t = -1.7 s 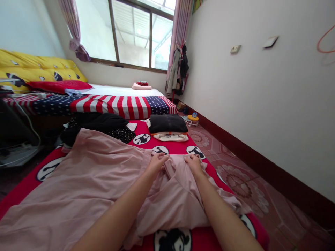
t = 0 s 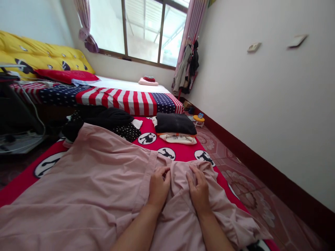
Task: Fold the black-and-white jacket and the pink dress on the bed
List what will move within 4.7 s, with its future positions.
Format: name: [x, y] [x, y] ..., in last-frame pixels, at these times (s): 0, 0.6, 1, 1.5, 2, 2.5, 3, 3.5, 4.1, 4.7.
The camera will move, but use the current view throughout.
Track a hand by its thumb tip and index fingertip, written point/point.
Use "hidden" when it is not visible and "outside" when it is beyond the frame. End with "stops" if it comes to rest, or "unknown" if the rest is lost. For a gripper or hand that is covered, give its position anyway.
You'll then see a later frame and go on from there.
left hand: [169, 172]/[173, 169] [178, 175]/[179, 171] [176, 170]/[177, 165] [174, 170]/[176, 167] [174, 170]/[177, 166] [175, 173]/[177, 166] [177, 171]/[181, 170] [177, 170]/[181, 166] [177, 172]/[181, 167] [167, 169]/[169, 170]
right hand: [189, 174]/[190, 166] [187, 177]/[185, 174] [187, 179]/[181, 168] [186, 179]/[183, 165] [186, 179]/[180, 167] [191, 172]/[195, 161] [188, 170]/[188, 168] [186, 173]/[185, 173] [186, 175]/[183, 175] [194, 166]/[194, 170]

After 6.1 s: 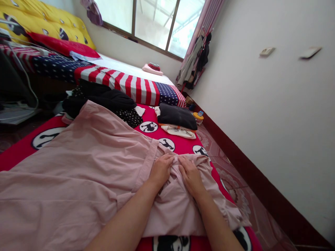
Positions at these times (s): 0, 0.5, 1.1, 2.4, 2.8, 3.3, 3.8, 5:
pink dress: [127, 184] [123, 179] [124, 178] [128, 175] [128, 173] [128, 174] [128, 180] [128, 192]
left hand: [173, 163]/[179, 159] [181, 167]/[187, 163] [176, 203]/[178, 170] [190, 189]/[188, 176] [189, 188]/[187, 178] [190, 186]/[187, 180] [185, 180]/[187, 172] [115, 138]/[119, 141]
right hand: [181, 165]/[176, 157] [219, 201]/[216, 194] [221, 207]/[221, 220] [204, 162]/[205, 155] [214, 163]/[209, 162] [207, 168]/[201, 167] [184, 165]/[182, 155] [163, 155]/[159, 154]

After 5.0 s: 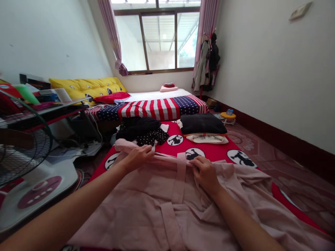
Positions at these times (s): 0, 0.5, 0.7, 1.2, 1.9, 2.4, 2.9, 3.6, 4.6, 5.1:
pink dress: [169, 202] [165, 204] [171, 202] [170, 202] [168, 205] [169, 201] [170, 200] [190, 209] [214, 211] [213, 210]
left hand: [150, 155]/[153, 157] [137, 180]/[144, 179] [138, 179]/[141, 176] [122, 170]/[132, 165] [107, 180]/[113, 181] [102, 194]/[109, 194] [99, 183]/[95, 188] [129, 190]/[129, 191] [178, 194]/[178, 175] [185, 201]/[185, 178]
right hand: [193, 165]/[189, 164] [176, 169]/[172, 161] [158, 187]/[156, 173] [165, 186]/[157, 178] [165, 182]/[162, 177] [121, 202]/[116, 182] [99, 223]/[107, 189] [110, 202]/[119, 181] [184, 181]/[186, 175] [195, 176]/[195, 165]

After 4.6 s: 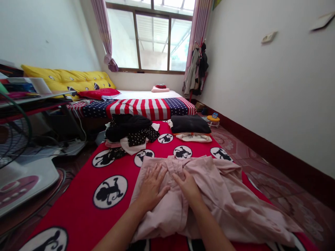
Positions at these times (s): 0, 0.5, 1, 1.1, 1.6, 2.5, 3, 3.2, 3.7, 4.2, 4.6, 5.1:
pink dress: [198, 197] [197, 196] [196, 196] [195, 197] [193, 198] [191, 201] [192, 199] [193, 199] [193, 199] [197, 199] [195, 201] [195, 202]
left hand: [167, 186]/[168, 169] [173, 192]/[174, 171] [159, 183]/[159, 168] [154, 182]/[154, 169] [134, 192]/[136, 184] [130, 221]/[126, 215] [130, 237]/[126, 241] [129, 239]/[125, 250] [128, 250]/outside [153, 174]/[152, 164] [150, 172]/[149, 164] [144, 169]/[146, 166]
right hand: [173, 174]/[175, 169] [183, 169]/[183, 160] [165, 170]/[163, 163] [167, 172]/[165, 165] [180, 241]/[183, 219] [163, 227]/[149, 227] [143, 206]/[138, 197] [144, 201]/[141, 197] [147, 197]/[144, 197] [154, 198]/[148, 198] [173, 186]/[170, 174] [175, 186]/[178, 175]

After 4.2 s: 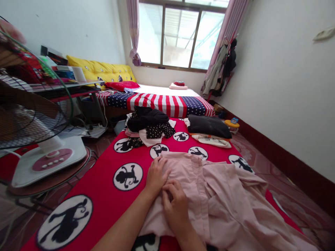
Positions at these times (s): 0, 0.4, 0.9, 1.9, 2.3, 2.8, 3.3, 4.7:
pink dress: [212, 204] [210, 206] [210, 206] [209, 206] [208, 206] [202, 202] [169, 198] [195, 202]
left hand: [168, 169]/[168, 159] [165, 166]/[166, 159] [161, 163]/[163, 160] [177, 177]/[183, 170] [176, 176]/[178, 164] [165, 170]/[162, 157] [135, 167]/[132, 154] [183, 185]/[180, 168]
right hand: [168, 192]/[163, 190] [187, 185]/[185, 172] [189, 185]/[192, 175] [202, 161]/[201, 155] [200, 161]/[197, 159] [180, 211]/[181, 196] [161, 225]/[165, 200] [217, 186]/[212, 185]

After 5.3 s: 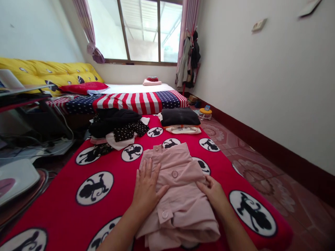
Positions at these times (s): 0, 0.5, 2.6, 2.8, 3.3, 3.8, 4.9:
pink dress: [177, 194] [172, 194] [152, 158] [151, 166] [141, 181] [145, 179] [144, 182]
left hand: [165, 184]/[161, 165] [188, 153]/[187, 143] [115, 167]/[132, 163] [115, 167]/[125, 159] [93, 183]/[97, 175] [117, 193]/[116, 196] [133, 180]/[134, 169]
right hand: [196, 180]/[196, 175] [194, 185]/[193, 184] unknown

